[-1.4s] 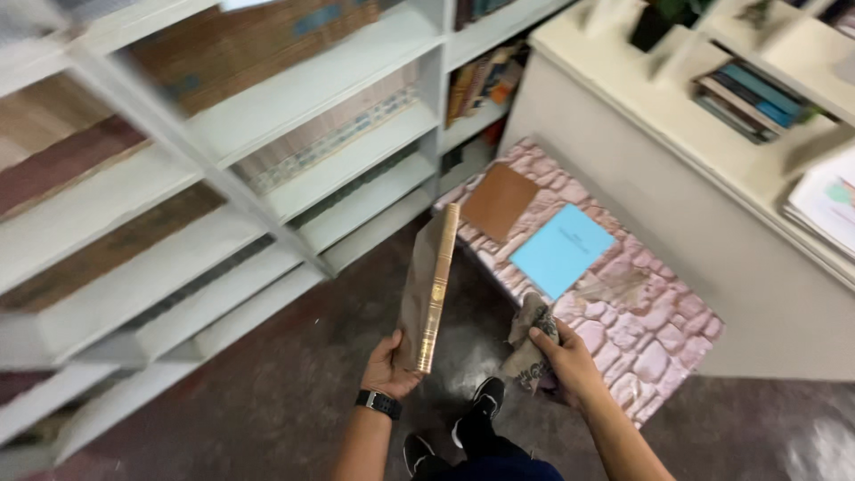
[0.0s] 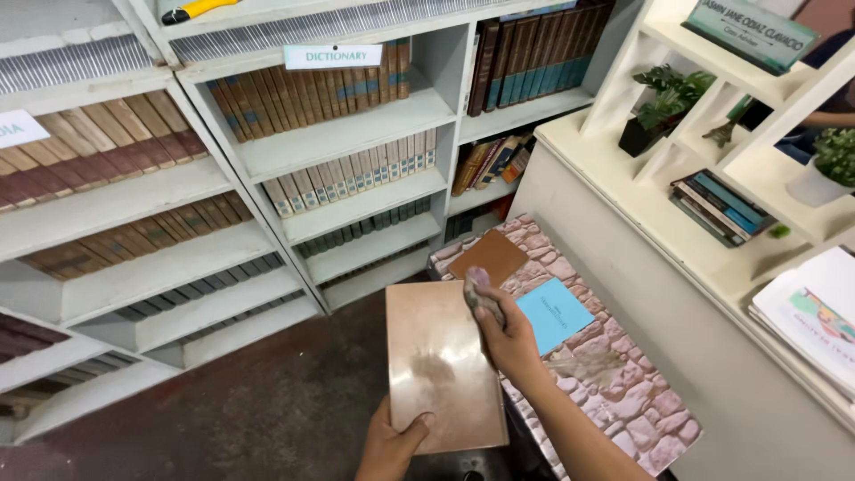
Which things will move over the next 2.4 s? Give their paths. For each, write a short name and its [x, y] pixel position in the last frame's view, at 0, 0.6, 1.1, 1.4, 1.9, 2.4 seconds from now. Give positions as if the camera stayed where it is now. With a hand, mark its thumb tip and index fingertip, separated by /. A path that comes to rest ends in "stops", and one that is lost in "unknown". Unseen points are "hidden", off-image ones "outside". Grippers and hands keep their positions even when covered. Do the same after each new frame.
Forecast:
brown hardcover book: [444, 365] [428, 393] [464, 379] [476, 380] [430, 383] [468, 401]
gray-purple cleaning cloth: [482, 294] [489, 292] [438, 380] [429, 362] [442, 424] [429, 334]
left hand: [431, 418]/[419, 391] [409, 432]/[412, 404] [442, 417]/[454, 387] [455, 414]/[468, 377] [365, 418]/[424, 386] [392, 411]/[454, 382]
right hand: [481, 319]/[479, 300] [489, 322]/[493, 291] [462, 415]/[441, 380] [453, 374]/[454, 351] [449, 456]/[423, 429] [437, 372]/[416, 340]

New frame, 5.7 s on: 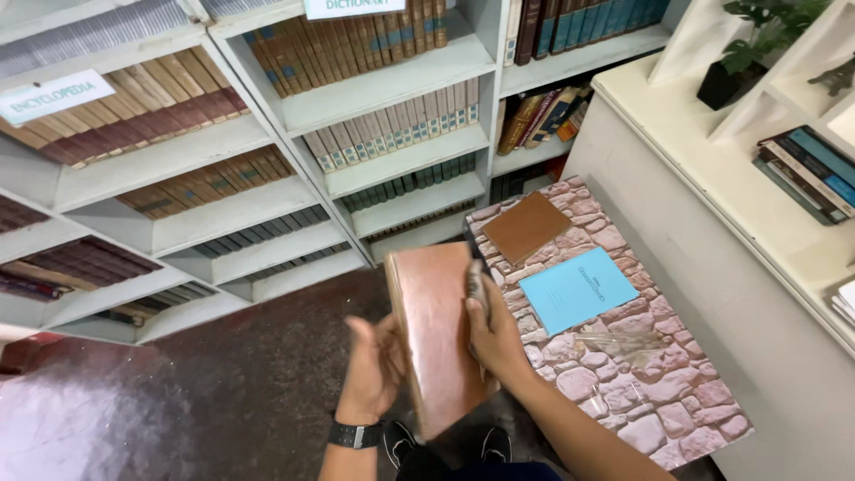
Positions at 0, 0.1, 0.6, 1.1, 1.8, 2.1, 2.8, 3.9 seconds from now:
brown hardcover book: [438, 334] [434, 338] [390, 345] [368, 356] [326, 320] [366, 321] [332, 254] [446, 91]
gray-purple cleaning cloth: [476, 287] [479, 295] [418, 317] [466, 273] [429, 307] [408, 288] hidden [403, 162]
left hand: [376, 333]/[425, 321] [429, 346]/[419, 326] [404, 367]/[397, 340] [361, 383]/[354, 371] [303, 333]/[312, 330] [342, 334]/[347, 330] [302, 267]/[313, 264] [421, 154]/[412, 148]
right hand: [471, 309]/[475, 283] [475, 311]/[479, 284] [432, 330]/[402, 320] [469, 281]/[459, 273] [431, 339]/[427, 312] [424, 305]/[408, 306] [425, 267]/[423, 249] [431, 153]/[442, 128]

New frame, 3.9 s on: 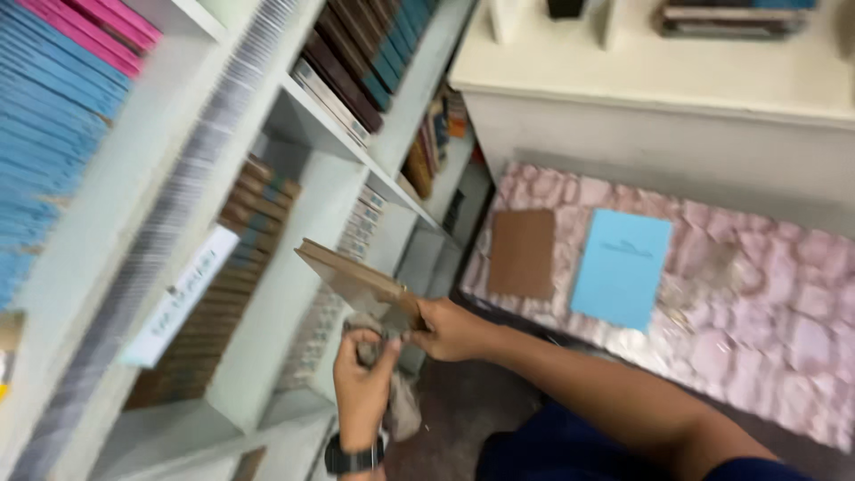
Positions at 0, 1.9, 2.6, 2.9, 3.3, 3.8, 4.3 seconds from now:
brown hardcover book: [363, 287] [273, 167] stops
gray-purple cleaning cloth: [385, 374] [302, 316] [345, 290] [459, 272] [586, 290] [630, 293] [628, 286]
left hand: [393, 345]/[377, 349] [329, 328]/[319, 329] [349, 290]/[352, 294] [448, 269]/[454, 261] [528, 273]/[511, 270] [507, 280]/[491, 286] [490, 278]/[494, 286]
right hand: [404, 340]/[389, 308] [302, 201]/[284, 158] [347, 234]/[349, 220] [449, 288]/[460, 258] [584, 299]/[598, 294] [622, 294]/[641, 291] [627, 285]/[639, 288]

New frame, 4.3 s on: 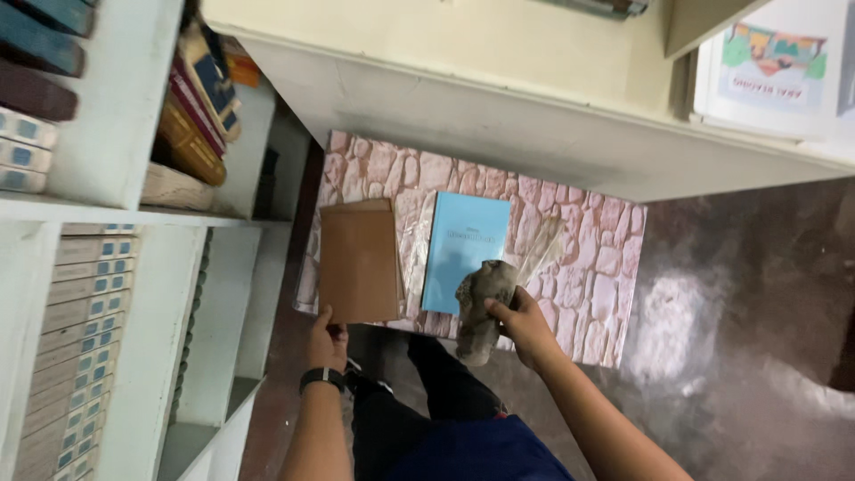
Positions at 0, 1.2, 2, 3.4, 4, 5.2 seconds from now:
brown hardcover book: [358, 265] outside outside outside outside outside
gray-purple cleaning cloth: [484, 305] outside [630, 470] outside outside outside
left hand: [330, 309]/[336, 317] outside outside outside outside outside
right hand: [484, 308]/[493, 302] outside outside/[683, 416] outside outside outside

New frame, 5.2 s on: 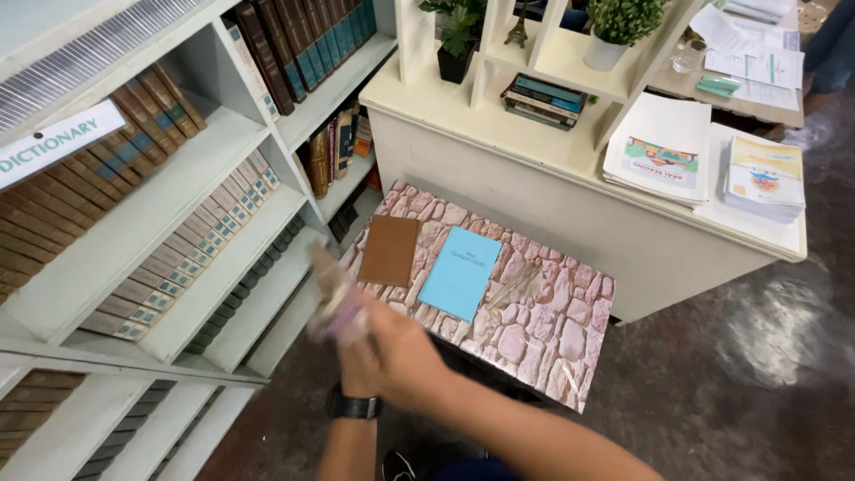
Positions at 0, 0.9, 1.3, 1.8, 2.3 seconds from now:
brown hardcover book: [330, 281] [346, 345] [363, 358] [397, 354] [389, 364]
gray-purple cleaning cloth: [341, 315] [333, 303] [347, 293] [398, 253] [464, 261]
left hand: [374, 315]/[360, 295] [317, 308]/[358, 298] [321, 303]/[360, 302] [366, 345]/[373, 332] [355, 364]/[362, 347]
right hand: [347, 342]/[340, 319] [354, 346]/[336, 292] [363, 329]/[346, 288] [406, 271]/[406, 276] [473, 247]/[473, 237]

